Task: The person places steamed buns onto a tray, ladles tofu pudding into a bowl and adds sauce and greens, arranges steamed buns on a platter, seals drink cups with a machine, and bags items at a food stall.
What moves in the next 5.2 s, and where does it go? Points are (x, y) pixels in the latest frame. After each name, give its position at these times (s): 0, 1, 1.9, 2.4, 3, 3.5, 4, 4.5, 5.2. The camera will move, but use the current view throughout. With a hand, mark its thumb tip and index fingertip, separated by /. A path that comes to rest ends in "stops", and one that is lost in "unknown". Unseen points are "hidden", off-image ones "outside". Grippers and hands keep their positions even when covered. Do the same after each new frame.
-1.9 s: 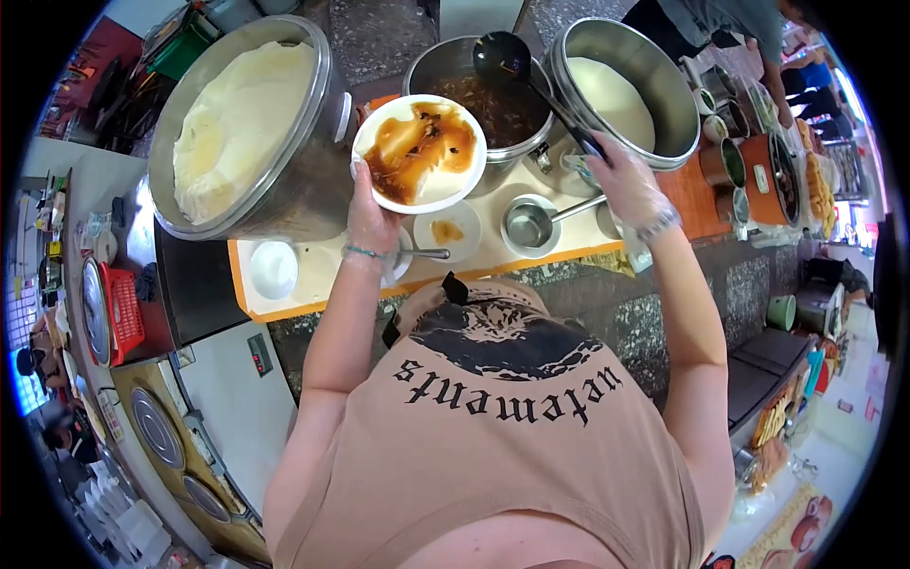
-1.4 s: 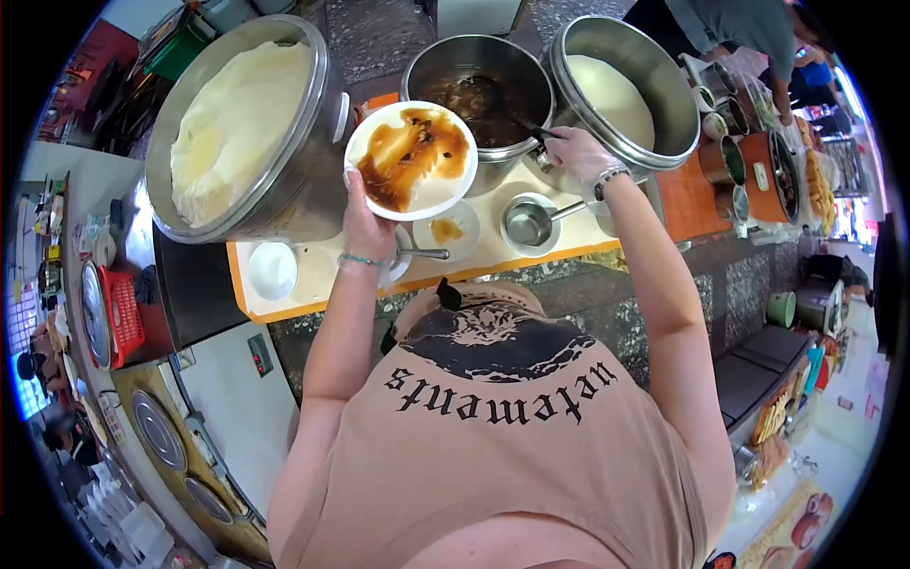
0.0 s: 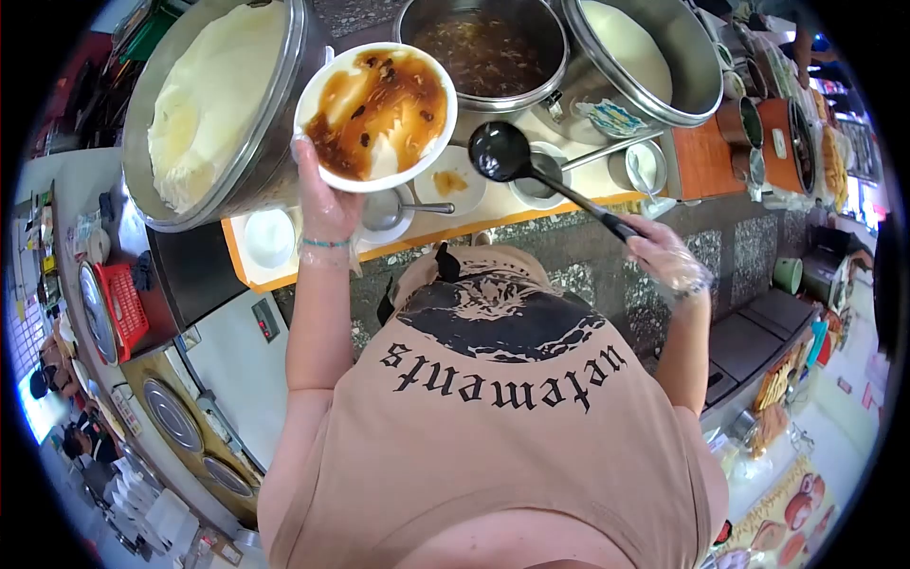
white bowl of tofu pudding: (375, 115) (509, 184) (741, 176) (714, 131) (705, 121) stops
black ladle: (547, 181) (526, 165) stops
left hand: (298, 142)/(330, 112) (490, 183)/(502, 153) (749, 154)/(743, 158) (716, 110)/(713, 119) (704, 104)/(692, 110) (794, 185)/(794, 208) (799, 244)/(793, 236) (811, 259)/(802, 263) (808, 180)/(811, 180)
right hand: (626, 238)/(613, 220) (595, 169)/(588, 165) (789, 206)/(769, 184) (752, 140)/(738, 131) (745, 133)/(734, 129) (807, 203)/(799, 210) (822, 203)/(817, 186) (825, 210)/(814, 191) (791, 245)/(780, 243)

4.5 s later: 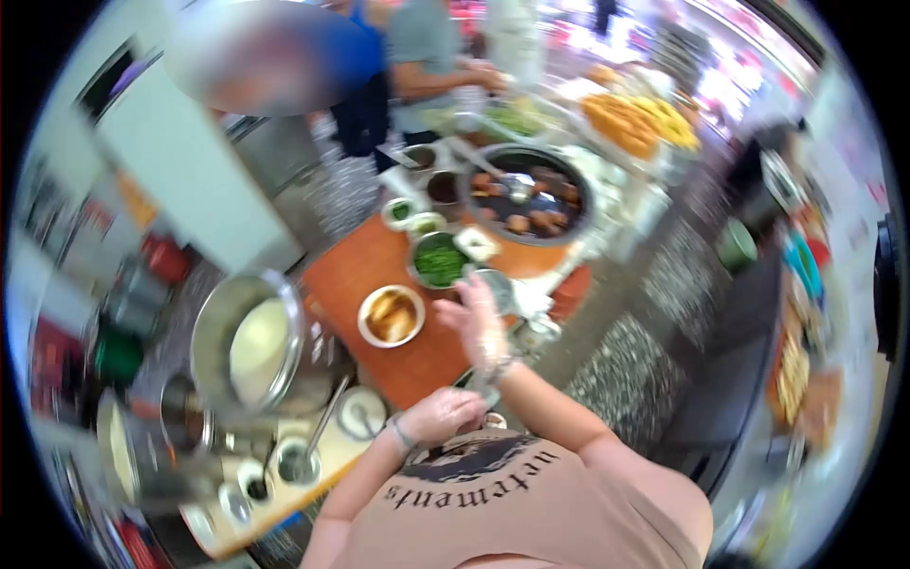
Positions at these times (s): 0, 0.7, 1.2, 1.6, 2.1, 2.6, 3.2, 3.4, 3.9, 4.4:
small metal serving tongs: hidden hidden hidden hidden (425, 256) (432, 288) (442, 256) (429, 273) stops
left hand: (477, 398)/(475, 413) (301, 364)/(321, 348) (311, 400)/(330, 395) (353, 416)/(369, 418) (362, 387)/(376, 386) (396, 313)/(404, 318) (430, 281)/(419, 283) (430, 283)/(414, 285) (430, 289)/(417, 280) (428, 286)/(409, 284)
right hand: (475, 288)/(466, 276) (375, 437)/(386, 437) (430, 376)/(434, 376) (438, 280)/(444, 281) (426, 256)/(426, 252) (432, 282)/(430, 281) (434, 259)/(438, 261) (426, 267)/(428, 269) (434, 261)/(434, 265) (434, 263)/(434, 269)

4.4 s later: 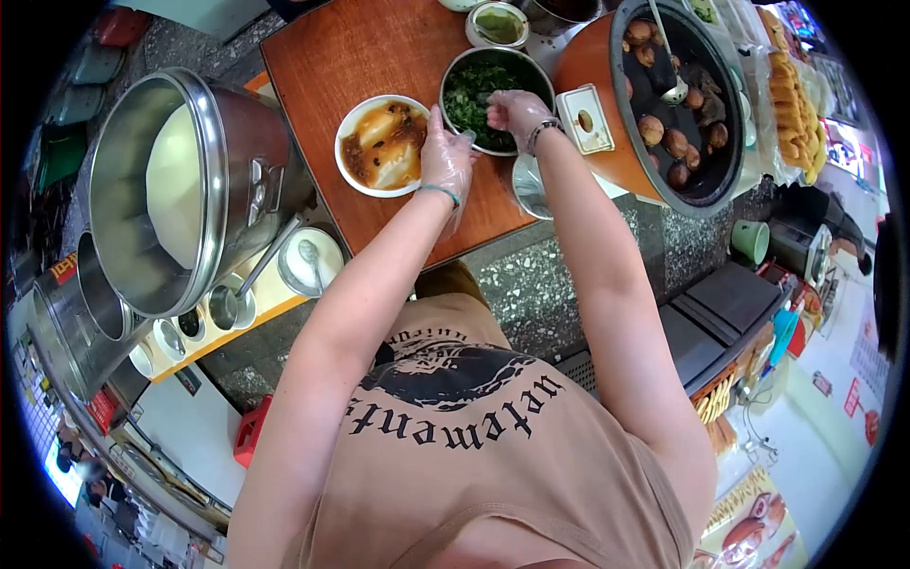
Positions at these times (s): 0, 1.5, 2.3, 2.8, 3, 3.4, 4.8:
white bowl of tofu pudding: (384, 145) (384, 145) (386, 138) (375, 92) (375, 90) (375, 90) hidden
small metal serving tongs: (485, 102) (399, 131) (507, 128) (507, 128) (507, 128) hidden hidden
left hand: (470, 135)/(438, 111) (344, 283)/(328, 250) (313, 157)/(350, 158) unknown
right hand: (493, 94)/(488, 101) (413, 154)/(405, 140) (415, 168)/(417, 155) (394, 122)/(407, 106) (404, 171)/(407, 155) (575, 292)/(556, 285) (830, 196)/(828, 192)

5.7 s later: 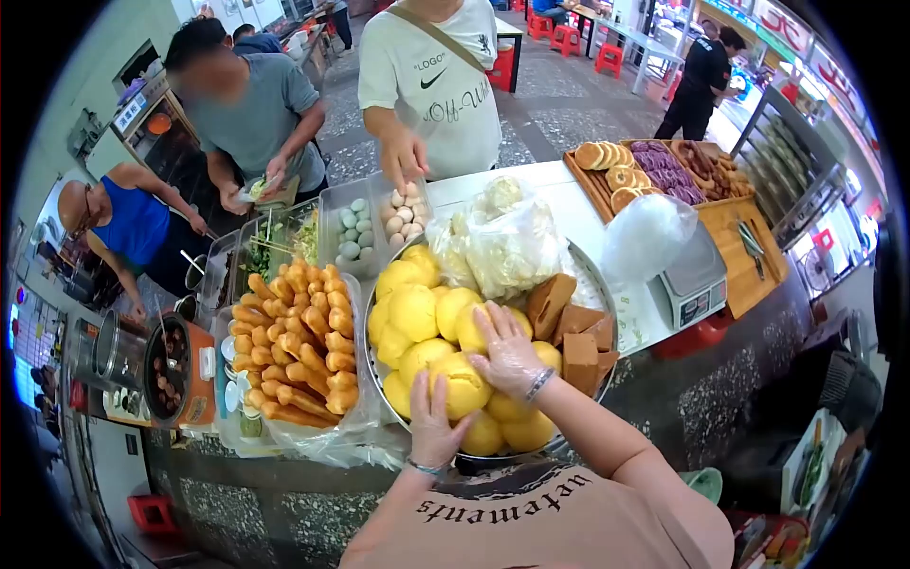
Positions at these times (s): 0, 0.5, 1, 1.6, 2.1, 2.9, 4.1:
left hand: (474, 416)/(442, 378) (458, 421)/(422, 400) (452, 389)/(434, 363) (453, 420)/(425, 397) (452, 422)/(426, 399) (453, 424)/(425, 400) (444, 419)/(411, 398)
right hand: (473, 356)/(482, 311) (472, 410)/(468, 368) (485, 414)/(486, 370) (489, 409)/(486, 363) (503, 433)/(495, 393) (500, 430)/(494, 393) (476, 413)/(466, 375)

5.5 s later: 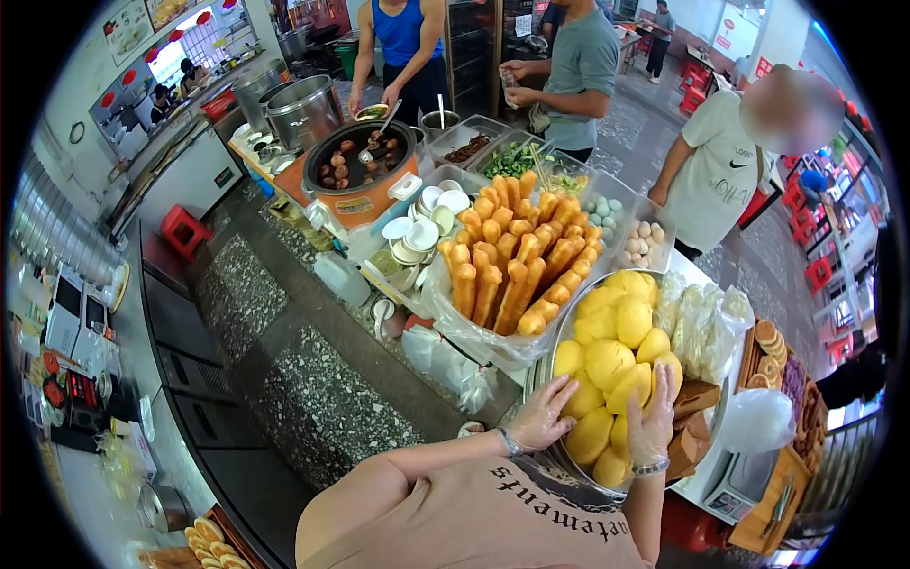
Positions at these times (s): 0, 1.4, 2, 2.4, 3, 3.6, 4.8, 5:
left hand: (571, 422)/(575, 383) (637, 439)/(654, 408) (649, 464)/(663, 453) (664, 478)/(670, 468) outside (750, 510)/(763, 513) (679, 527)/(693, 521) (680, 527)/(691, 523)
right hand: (638, 399)/(664, 366) (651, 449)/(659, 427) (644, 458)/(632, 474) (706, 499)/(694, 477) (752, 547)/(756, 519) (718, 539)/(716, 506) outside outside

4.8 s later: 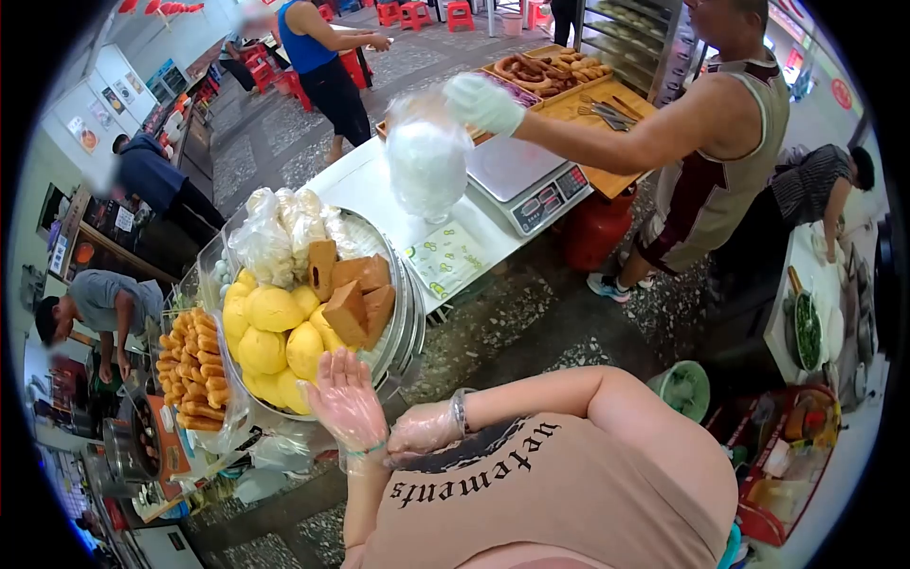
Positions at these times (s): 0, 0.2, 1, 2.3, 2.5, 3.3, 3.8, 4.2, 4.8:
left hand: (302, 384)/(326, 355) (329, 371)/(351, 347) (306, 422)/(322, 405) (244, 410)/(246, 400) (248, 413)/(247, 398) (259, 412)/(257, 395) (285, 432)/(276, 406) (275, 429)/(271, 408) (255, 355)/(241, 332)
right hand: (400, 463)/(409, 457) (415, 452)/(422, 445) (313, 429)/(319, 439) (223, 410)/(215, 402) (243, 393)/(235, 377) (256, 375)/(246, 346) (295, 389)/(289, 345) (312, 382)/(312, 355) (260, 324)/(263, 285)

